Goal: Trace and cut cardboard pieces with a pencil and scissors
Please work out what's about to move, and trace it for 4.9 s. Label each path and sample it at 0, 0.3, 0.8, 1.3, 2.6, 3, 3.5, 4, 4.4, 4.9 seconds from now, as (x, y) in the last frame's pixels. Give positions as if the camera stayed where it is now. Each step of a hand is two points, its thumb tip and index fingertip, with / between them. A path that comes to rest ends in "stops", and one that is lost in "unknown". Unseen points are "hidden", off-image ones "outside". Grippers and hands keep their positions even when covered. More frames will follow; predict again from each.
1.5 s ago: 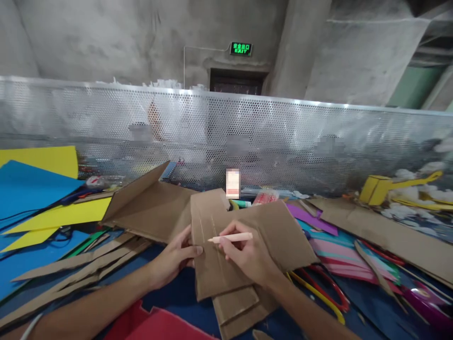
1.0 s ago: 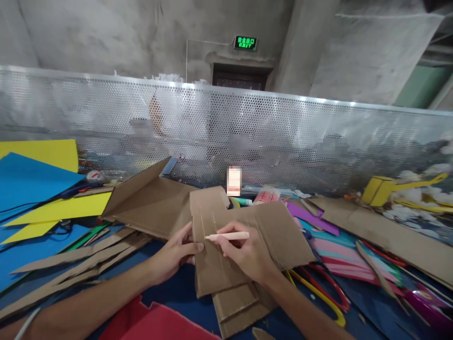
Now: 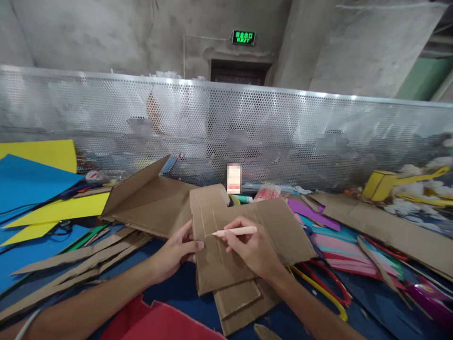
pale pink pencil: (236, 231) (239, 230) (242, 229) (239, 230) (229, 233) (230, 232) (233, 231) (239, 229) (243, 220) (244, 215)
right hand: (225, 233)/(226, 235) (229, 230)/(231, 234) (231, 229)/(233, 234) (229, 231)/(230, 235) (220, 234)/(220, 237) (220, 234)/(220, 237) (224, 232)/(225, 236) (230, 230)/(230, 233) (232, 219)/(231, 221) (236, 214)/(235, 217)

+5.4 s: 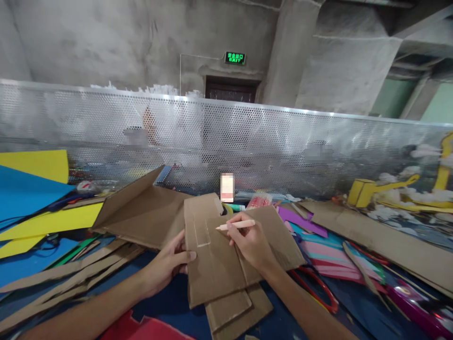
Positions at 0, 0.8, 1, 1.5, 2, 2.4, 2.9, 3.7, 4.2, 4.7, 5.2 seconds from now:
pale pink pencil: (236, 225) (236, 224) (235, 225) (237, 224) (210, 252) (203, 253) (202, 253) (211, 250) (220, 246) (228, 242) (222, 243)
right hand: (228, 223)/(229, 230) (228, 223)/(228, 229) (228, 223)/(229, 229) (229, 221)/(230, 227) (209, 260)/(198, 248) (202, 260)/(189, 246) (200, 260)/(185, 243) (210, 255)/(197, 240) (220, 250)/(205, 234) (226, 246)/(216, 234) (220, 249)/(210, 234)

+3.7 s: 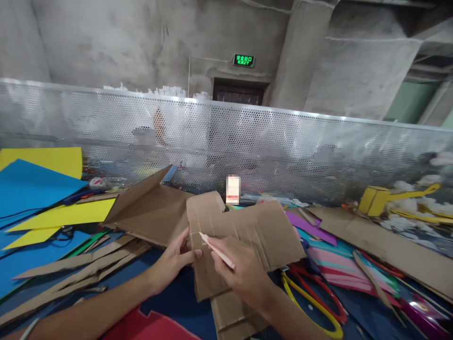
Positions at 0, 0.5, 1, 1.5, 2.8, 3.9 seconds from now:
pale pink pencil: (217, 250) (227, 247) (235, 244) (229, 245) (208, 252) (217, 231)
right hand: (217, 256)/(204, 240) (226, 252)/(212, 235) (233, 248)/(223, 235) (227, 250)/(217, 235) (206, 259)/(194, 243) (215, 234)/(209, 225)

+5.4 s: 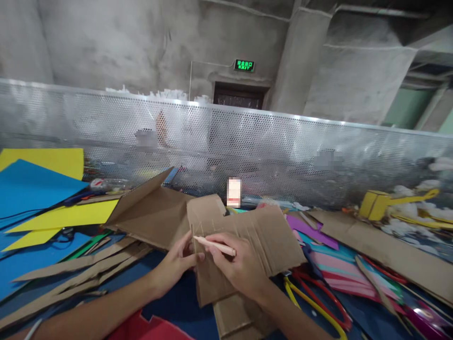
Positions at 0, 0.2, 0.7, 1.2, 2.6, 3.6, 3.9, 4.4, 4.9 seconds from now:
pale pink pencil: (215, 246) (216, 243) (219, 234) (217, 241) (213, 221) (211, 221) (213, 224) (214, 226) (208, 222)
right hand: (212, 251)/(204, 243) (214, 247)/(206, 239) (217, 237)/(211, 229) (214, 246)/(207, 239) (208, 227)/(208, 228) (206, 225)/(206, 229) (208, 228)/(208, 231) (209, 231)/(210, 233) (204, 226)/(203, 228)

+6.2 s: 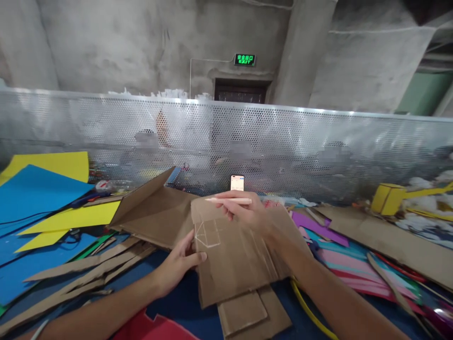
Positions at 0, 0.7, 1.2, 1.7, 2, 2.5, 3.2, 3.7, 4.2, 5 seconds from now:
pale pink pencil: (229, 200) (231, 209) stops
right hand: (224, 203)/(215, 200) (224, 212)/(224, 213) (224, 213)/(225, 214) (229, 216)/(230, 217) (226, 214)/(227, 214) (226, 216)/(227, 214) (226, 214)/(227, 213) (225, 213)/(224, 214) (225, 214)/(225, 214) (227, 217)/(229, 216)

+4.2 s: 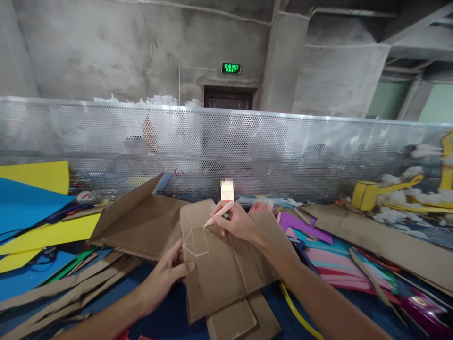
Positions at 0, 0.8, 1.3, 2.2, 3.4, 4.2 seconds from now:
pale pink pencil: (219, 214) (222, 216) (224, 215) (235, 247) (232, 257) (235, 247)
right hand: (213, 219)/(213, 220) (216, 222)/(218, 221) (218, 219)/(220, 220) (228, 247)/(226, 246) (224, 260)/(222, 257) (228, 248)/(225, 246)

